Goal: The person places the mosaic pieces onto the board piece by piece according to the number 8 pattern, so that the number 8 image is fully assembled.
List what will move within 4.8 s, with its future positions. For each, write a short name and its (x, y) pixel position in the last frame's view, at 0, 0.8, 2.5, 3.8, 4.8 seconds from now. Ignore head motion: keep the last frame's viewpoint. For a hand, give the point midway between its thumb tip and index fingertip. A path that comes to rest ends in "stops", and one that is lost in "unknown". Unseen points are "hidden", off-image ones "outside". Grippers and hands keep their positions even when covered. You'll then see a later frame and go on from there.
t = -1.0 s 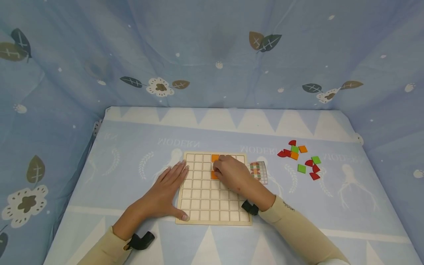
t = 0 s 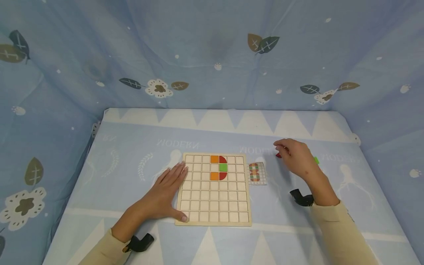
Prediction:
red quarter-circle tile: (278, 155) (279, 154) (242, 152) (204, 174) (204, 174)
right hand: (274, 147) (278, 155) (241, 155) (202, 176) (202, 176)

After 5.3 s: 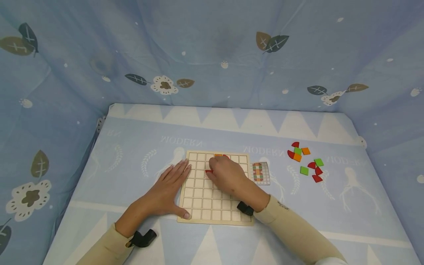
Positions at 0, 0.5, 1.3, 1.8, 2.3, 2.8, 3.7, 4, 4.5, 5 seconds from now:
green square tile: (298, 151) (298, 151) (298, 151) (298, 151) (298, 151) (298, 151) (295, 152) (281, 147) (241, 148) (214, 158)
right hand: (209, 173) (235, 163) (285, 157) (291, 154) (296, 152) (297, 152) (296, 151) (281, 146) (242, 149) (214, 156)

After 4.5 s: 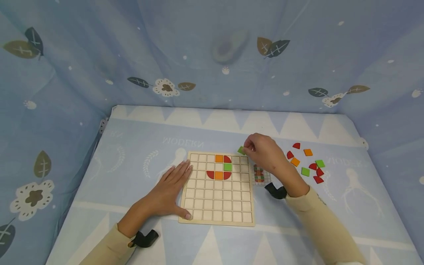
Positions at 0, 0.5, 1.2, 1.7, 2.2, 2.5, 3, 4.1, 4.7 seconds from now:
green square tile: (242, 150) (215, 160) (210, 166) stops
right hand: (242, 151) (215, 157) (210, 163) (210, 165) (231, 158) (262, 148) (288, 149) (288, 158) (288, 157)

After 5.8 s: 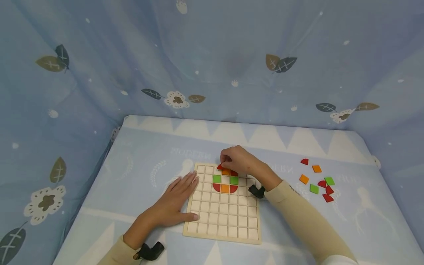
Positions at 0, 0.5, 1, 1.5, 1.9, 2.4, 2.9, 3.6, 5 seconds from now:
right hand: (220, 165) (216, 169) (216, 171) (229, 168) (263, 175) (303, 179) (321, 184) (323, 189) (305, 181)

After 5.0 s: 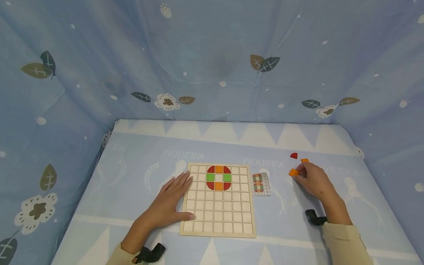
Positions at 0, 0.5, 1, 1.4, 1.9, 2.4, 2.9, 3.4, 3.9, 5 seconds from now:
orange square tile: (293, 173) (283, 171) (240, 183) (220, 192) stops
right hand: (294, 175) (286, 172) (242, 183) (220, 191) (218, 194) (221, 192) (263, 178) (306, 178) (312, 184) (316, 187)

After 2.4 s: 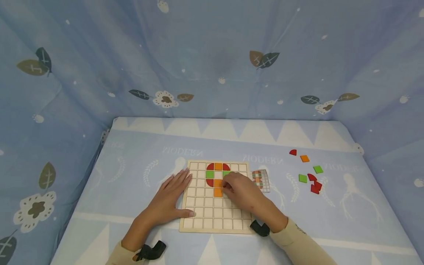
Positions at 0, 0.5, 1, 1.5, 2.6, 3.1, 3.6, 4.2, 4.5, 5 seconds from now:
red quarter-circle tile: (311, 177) (311, 177) (311, 177) (311, 177) (312, 180) (306, 176) (260, 179) (227, 189) stops
right hand: (221, 189) (262, 175) (305, 174) (311, 180) (315, 183) (308, 179) (261, 180) (227, 189) (226, 191) (225, 192)

